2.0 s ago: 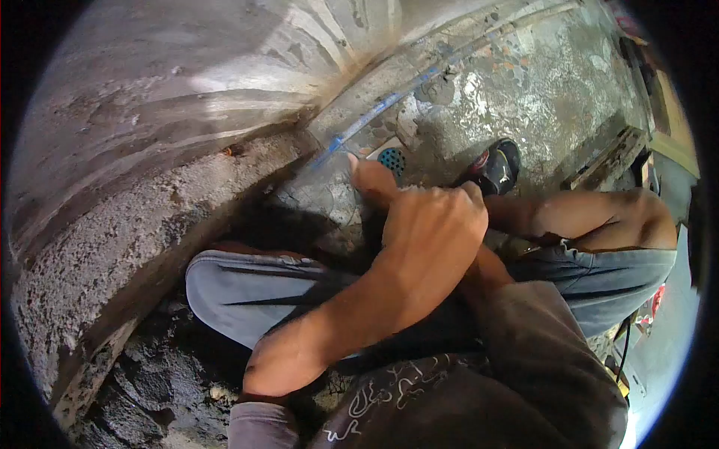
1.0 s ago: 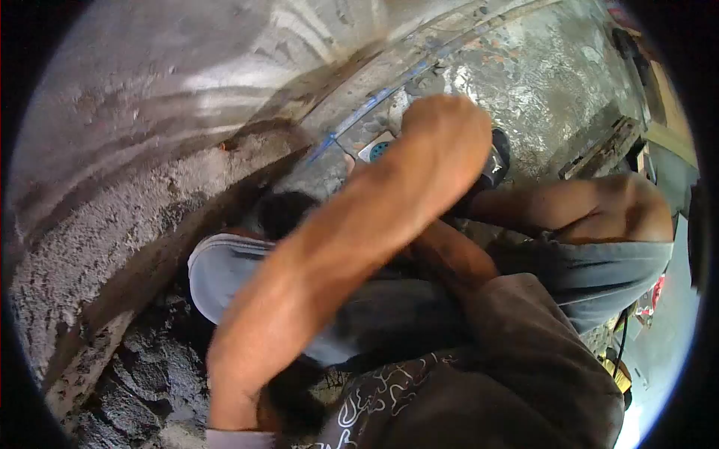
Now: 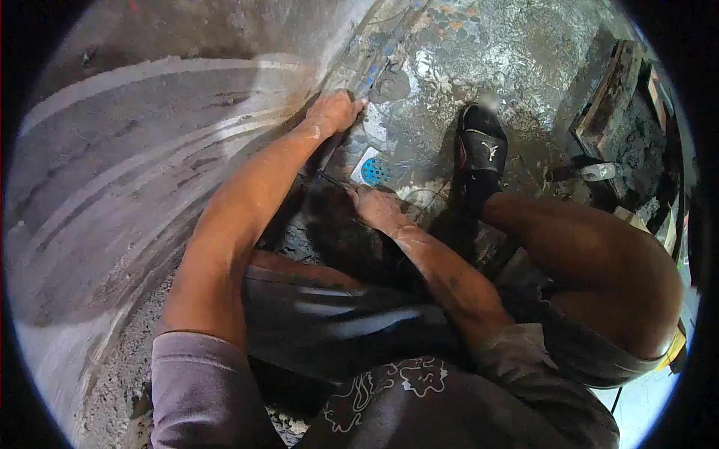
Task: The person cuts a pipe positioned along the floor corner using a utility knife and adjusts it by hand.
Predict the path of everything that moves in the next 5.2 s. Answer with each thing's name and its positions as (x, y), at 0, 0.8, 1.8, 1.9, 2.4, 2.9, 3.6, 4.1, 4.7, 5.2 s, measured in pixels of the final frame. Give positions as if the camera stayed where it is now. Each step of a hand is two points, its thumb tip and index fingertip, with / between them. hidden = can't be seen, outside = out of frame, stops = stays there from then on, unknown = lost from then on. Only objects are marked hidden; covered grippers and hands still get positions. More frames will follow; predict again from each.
utility knife with thin blade and red handle: (343, 187) (336, 185) stops
right hand: (352, 192)/(365, 196) (342, 193)/(356, 197) (340, 189)/(353, 200) (336, 187)/(348, 197) (336, 190)/(351, 195) (342, 194)/(356, 196) (336, 186)/(348, 190) (342, 194)/(356, 193) (334, 190)/(347, 191) (338, 194)/(352, 195)

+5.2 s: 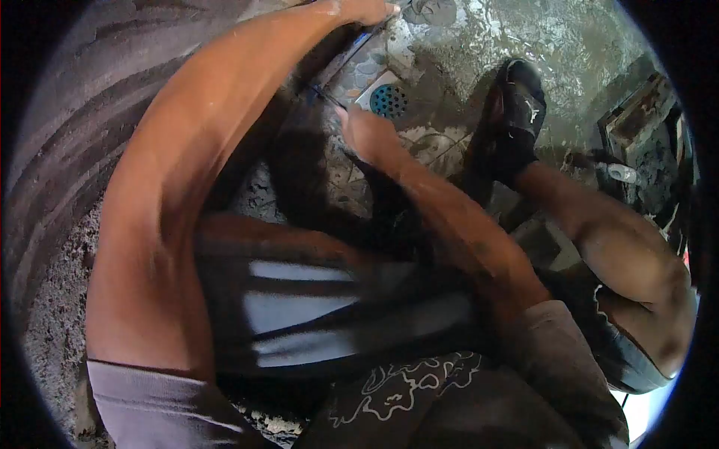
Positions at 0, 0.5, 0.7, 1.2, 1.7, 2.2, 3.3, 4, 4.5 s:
utility knife with thin blade and red handle: (336, 104) (352, 115) (349, 111) (348, 110) (336, 103) (336, 108) (353, 115) (352, 113) (364, 117)
left hand: (391, 9)/(361, 13) (394, 9)/(360, 7) (390, 11)/(356, 9) (389, 11)/(360, 12) (377, 14)/(366, 13) outside (333, 96)/(331, 117) (341, 108)/(334, 125) (353, 100)/(352, 119)
right hand: (340, 120)/(354, 126) (369, 142)/(370, 117) (375, 144)/(358, 114) (372, 140)/(348, 115) (359, 131)/(338, 105) (363, 133)/(344, 103) (366, 137)/(349, 110) (370, 149)/(351, 123) (384, 149)/(368, 119)

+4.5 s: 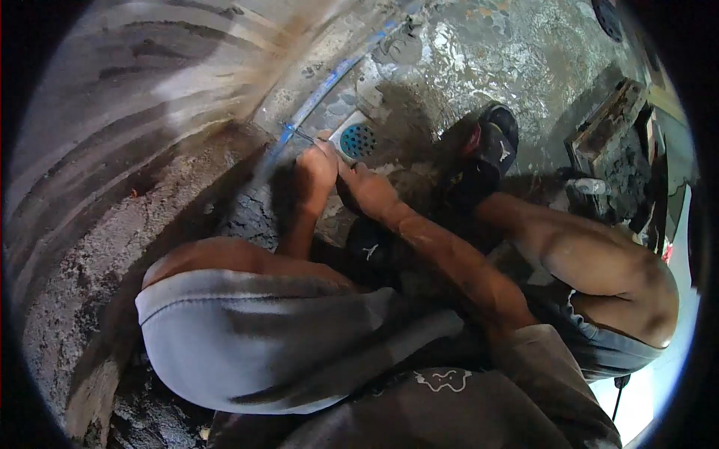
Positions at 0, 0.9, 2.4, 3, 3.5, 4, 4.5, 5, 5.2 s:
utility knife with thin blade and red handle: (335, 156) (327, 156) (315, 144) (317, 148) (317, 145) (328, 153) (325, 154) (326, 154) (321, 149)
left hand: (324, 141)/(323, 159) (322, 141)/(320, 155) (308, 141)/(302, 150) (313, 138)/(311, 155) (315, 143)/(309, 159) (325, 144)/(323, 160) (321, 148)/(320, 163) stops
right hand: (354, 186)/(339, 158) (338, 167)/(344, 168) (317, 170)/(325, 163) (320, 170)/(327, 170) (322, 175)/(329, 170) (336, 175)/(342, 176) (330, 175)/(338, 175) (334, 173)/(343, 175) (329, 170)/(336, 172)

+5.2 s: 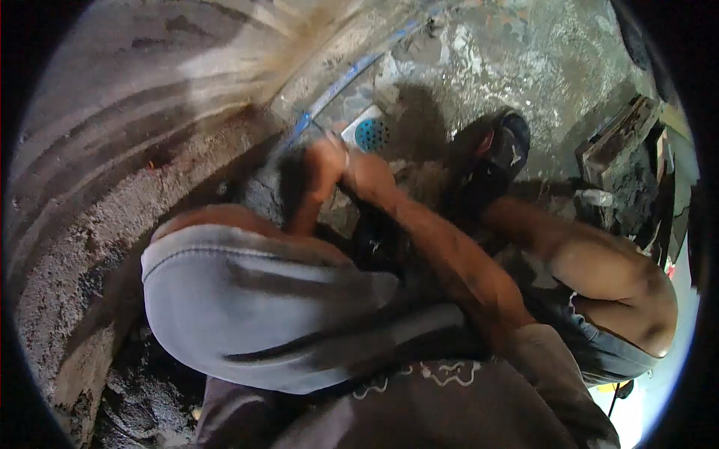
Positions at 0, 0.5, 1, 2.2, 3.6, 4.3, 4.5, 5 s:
left hand: (335, 135)/(331, 153) (336, 139)/(332, 158) (335, 133)/(335, 150) (335, 137)/(332, 151) (320, 126)/(318, 136) (327, 133)/(327, 144) (317, 121)/(315, 131) (315, 124)/(315, 133)
right hand: (343, 162)/(349, 164) (342, 169)/(353, 169) (347, 164)/(354, 160) (351, 171)/(346, 138) (344, 160)/(337, 126) (355, 177)/(342, 143) (346, 165)/(333, 130) (343, 169)/(330, 133)

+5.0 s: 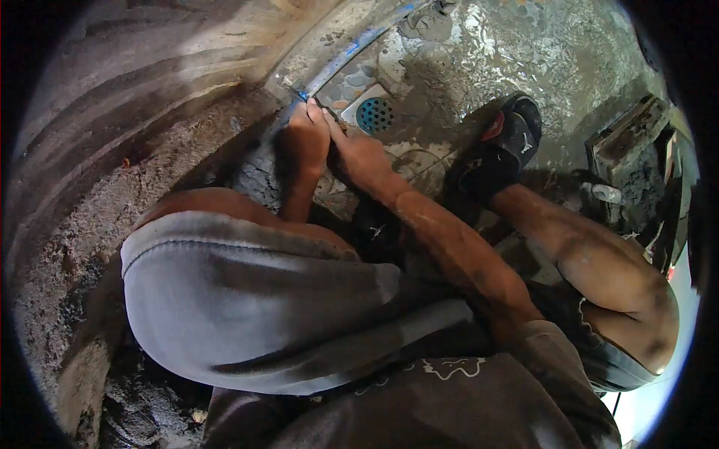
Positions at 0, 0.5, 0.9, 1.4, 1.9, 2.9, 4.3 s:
left hand: (312, 104)/(312, 113) (321, 108)/(317, 120) (318, 107)/(317, 119) (329, 106)/(327, 118) (318, 107)/(313, 116) (321, 109)/(316, 123) (332, 103)/(331, 116)
right hand: (343, 151)/(329, 112) (346, 148)/(346, 129) (339, 140)/(348, 141) (347, 147)/(355, 140) (333, 141)/(342, 134) (330, 137)/(337, 121) (338, 149)/(351, 131)

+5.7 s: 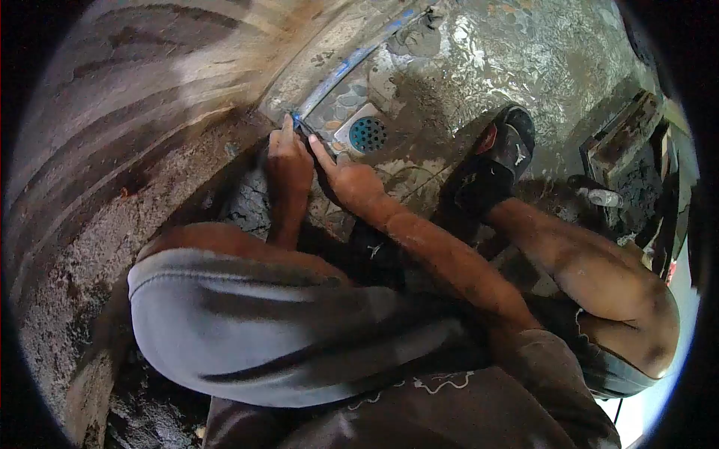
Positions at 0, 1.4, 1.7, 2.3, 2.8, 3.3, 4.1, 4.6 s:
utility knife with thin blade and red handle: (318, 140) (320, 133) (323, 135) (327, 140) (321, 136) (332, 142) (326, 148) (325, 146)
left hand: (295, 135)/(289, 116) (307, 131)/(307, 145) (316, 131)/(310, 140) (314, 136)/(312, 146) (315, 124)/(306, 129) (325, 133)/(331, 143) (309, 132)/(305, 143) (309, 133)/(304, 143)
right hand: (336, 174)/(316, 143) (333, 162)/(314, 126) (335, 158)/(316, 126) (335, 167)/(324, 136) (335, 160)/(323, 127) (352, 176)/(339, 142) (317, 157)/(327, 171) (315, 167)/(325, 176)

